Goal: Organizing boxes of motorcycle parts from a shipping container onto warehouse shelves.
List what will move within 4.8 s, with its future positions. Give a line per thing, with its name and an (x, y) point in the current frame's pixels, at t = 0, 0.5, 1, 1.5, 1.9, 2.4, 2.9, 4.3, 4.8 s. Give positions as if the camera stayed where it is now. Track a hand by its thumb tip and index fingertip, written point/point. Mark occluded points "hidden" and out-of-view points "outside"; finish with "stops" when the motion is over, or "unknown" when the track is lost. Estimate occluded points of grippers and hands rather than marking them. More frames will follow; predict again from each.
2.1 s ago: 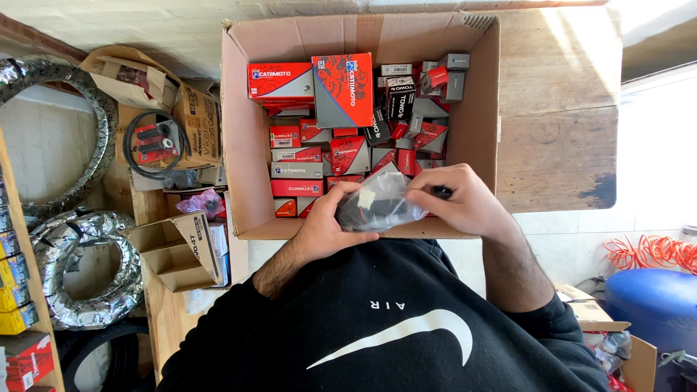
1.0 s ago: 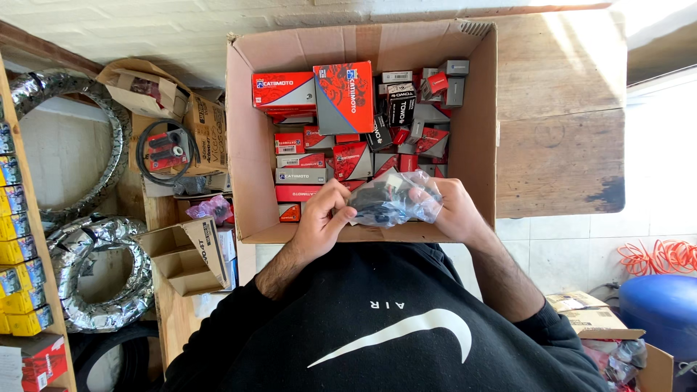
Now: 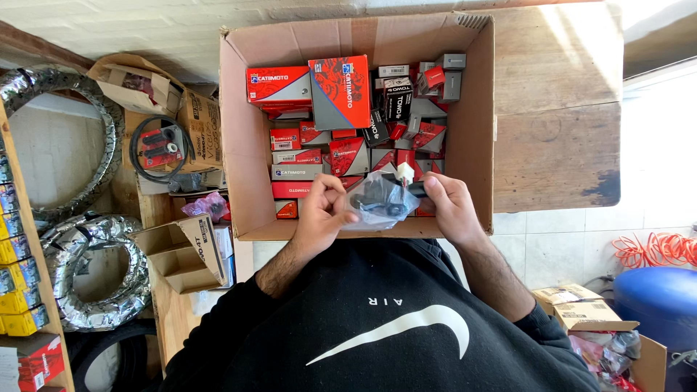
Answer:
black ignition switch with cable: (392, 196) (420, 169) (391, 204) (401, 228) (410, 223) (416, 225) (414, 229) (390, 205) (377, 201)
clear plastic bag: (377, 203) (360, 209) (330, 190) (356, 208) (361, 232) (356, 225) (355, 226) (350, 214) (333, 214)
left hand: (352, 211)/(336, 188) (345, 211)/(345, 210) (347, 182)/(335, 179) (392, 223)/(400, 200) (397, 219)/(400, 217) (397, 223)/(390, 212) (395, 224)/(391, 217) (383, 232)/(379, 208) (374, 220)/(362, 193)
right hand: (424, 178)/(417, 198) (459, 159)/(438, 187) (418, 197)/(410, 193) (409, 200)/(397, 212) (406, 212)/(398, 214) (387, 230)/(397, 214) (384, 227)/(389, 217) (403, 185)/(404, 175) (406, 187)/(399, 183)

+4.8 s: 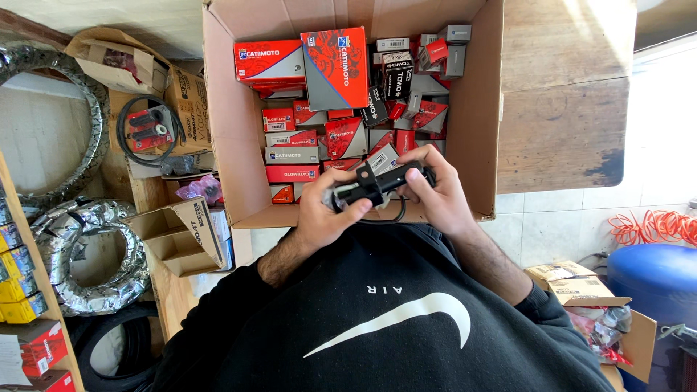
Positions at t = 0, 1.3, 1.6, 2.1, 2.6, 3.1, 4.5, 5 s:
black ignition switch with cable: (376, 185) (346, 205) (350, 205) (353, 202) (355, 201) (358, 201) (357, 203) (353, 195)
clear plastic bag: (330, 199) (339, 241) (341, 241) (339, 237) (338, 239) (339, 240) (341, 239) (337, 227)
black-headed keys on a ring: hidden (422, 205) (421, 233) (408, 228) (405, 229) (398, 224) (394, 222) (410, 200)
left hand: (373, 205)/(360, 177) (324, 189)/(349, 191) (325, 188)/(353, 187) (333, 178)/(349, 185) (335, 176)/(349, 185) (338, 182)/(357, 194) (334, 183)/(354, 193) (329, 187)/(345, 183)
right hand: (407, 170)/(399, 165) (406, 208)/(408, 199) (410, 234)/(426, 224) (401, 220)/(406, 224) (381, 219)/(379, 203) (371, 238)/(385, 212) (369, 230)/(373, 204) (405, 208)/(393, 190)

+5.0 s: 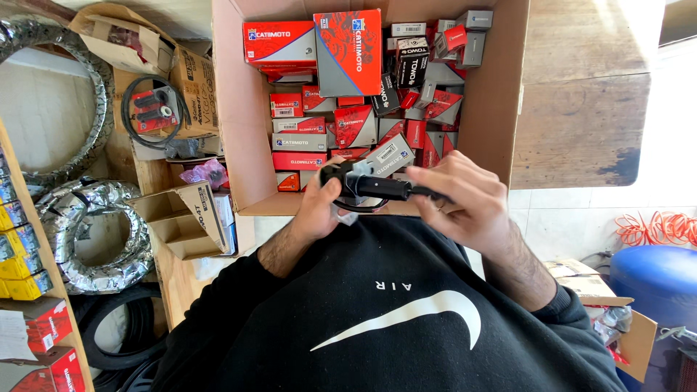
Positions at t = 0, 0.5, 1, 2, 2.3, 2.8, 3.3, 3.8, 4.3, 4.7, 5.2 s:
black ignition switch with cable: (363, 185) (388, 205) (383, 218) (392, 217) (383, 213) (326, 176) (332, 180) (338, 187) (341, 191) (338, 189) (350, 190)
clear plastic bag: (345, 217) hidden hidden hidden hidden (307, 214) (320, 219) (328, 229) (327, 227) (319, 219) (320, 218)
black-headed keys on a ring: (425, 193) (457, 200) (444, 223) (454, 212) (452, 222) (471, 154) (446, 181) (431, 203) (417, 202) (418, 196) (405, 184)
left hand: (339, 176)/(355, 173) (378, 229)/(371, 193) (376, 226)/(369, 203) (381, 240)/(373, 202) (366, 215)/(368, 201) (306, 172)/(312, 168) (309, 168)/(330, 177) (307, 170)/(334, 205) (311, 173)/(346, 187) (318, 188)/(326, 176) (333, 201)/(332, 177)
right hand: (419, 201)/(408, 182) (436, 200)/(444, 194) (426, 223)/(441, 222) (446, 200)/(444, 216) (430, 231)/(441, 217) (480, 158)/(488, 143) (439, 198)/(433, 172) (412, 195)/(419, 185) (407, 202)/(406, 199) (403, 193)/(407, 204) (405, 178)/(413, 201)

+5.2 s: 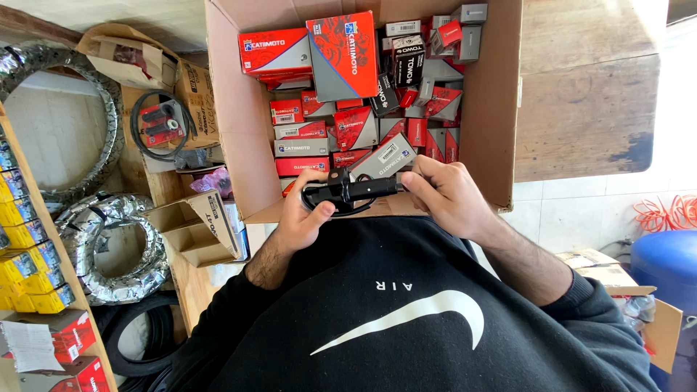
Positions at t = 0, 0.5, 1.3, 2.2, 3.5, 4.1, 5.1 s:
black ignition switch with cable: (351, 189) (348, 186) (364, 193) (349, 186) (360, 187) (379, 169) (365, 206)
clear plastic bag: (323, 219) (324, 218) hidden (326, 219) (334, 225) (345, 189) (337, 183)
black-headed keys on a ring: (404, 181) (414, 179) (420, 186) (447, 175) (419, 159) hidden hidden
left hand: (334, 201)/(333, 178) (326, 187)/(332, 179) (350, 199)/(349, 185) (333, 191)/(339, 184) (348, 195)/(351, 186) (372, 197)/(362, 163) (342, 173)/(331, 175)
right hand: (403, 175)/(413, 198) (394, 188)/(400, 180) (413, 192)/(414, 183) (417, 182)/(424, 183) (387, 169)/(391, 163) (398, 141)/(386, 163) (375, 171)/(352, 186)

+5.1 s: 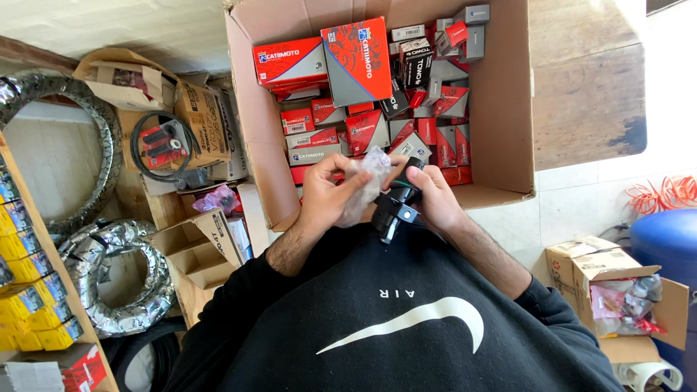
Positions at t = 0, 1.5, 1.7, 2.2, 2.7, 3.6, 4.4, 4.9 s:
black ignition switch with cable: (396, 203) (418, 196) (414, 203) (405, 178) (417, 155) (376, 145) (385, 119) (378, 153)
clear plastic bag: (365, 183) (360, 159) (379, 170) (370, 156) (366, 142) (342, 122) (374, 116) (384, 155)
left hand: (369, 173)/(357, 176) (360, 158)/(351, 173) (384, 171)/(364, 183) (383, 177)/(376, 176) (373, 174)/(370, 173) (373, 153)/(372, 155) (384, 157)/(381, 158) (363, 145)/(363, 145)
right hand: (405, 167)/(380, 185) (408, 200)/(402, 187) (421, 174)/(393, 187) (404, 149)/(389, 164) (437, 129)/(413, 132) (380, 159)/(397, 146) (413, 122)/(411, 136) (381, 166)/(391, 154)

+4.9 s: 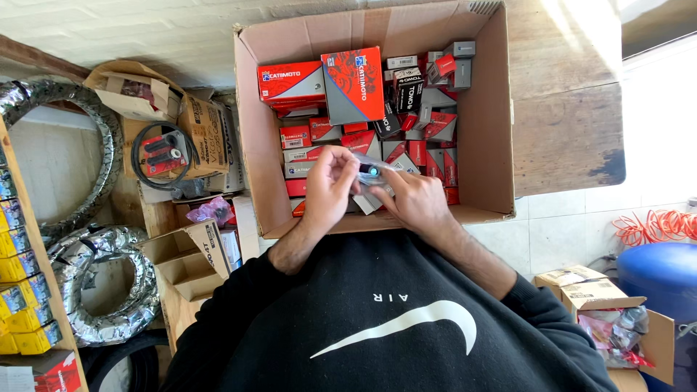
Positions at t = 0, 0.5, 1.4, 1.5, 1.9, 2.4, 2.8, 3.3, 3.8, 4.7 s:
black ignition switch with cable: (370, 172) (358, 185) (334, 198) (336, 200) (330, 199) (329, 199) (329, 199) (338, 217) (344, 208) (380, 216)
clear plastic bag: (376, 174) (363, 178) (337, 198) (348, 199) (333, 197) (339, 196) (335, 195) (338, 210) (348, 198) (388, 209)
black-headed keys on a ring: hidden hidden (389, 190) (373, 194) (325, 203) (352, 201) (341, 191) (355, 210) hidden hidden
left hand: (356, 163)/(356, 163) (356, 167)/(349, 172) (311, 175)/(336, 183) (313, 175)/(340, 184) (303, 171)/(343, 180) (298, 169)/(341, 174) (297, 178)/(337, 181) (332, 221)/(339, 191) (336, 190)/(333, 201) (388, 252)/(383, 204)
right hand: (373, 184)/(383, 174) (367, 198)/(371, 181) (375, 198)/(363, 196) (365, 191)/(364, 193) (328, 201)/(316, 194) (330, 239)/(339, 207) (332, 226)/(333, 213) (359, 193)/(367, 200) (374, 186)/(361, 183) (410, 187)/(388, 199)

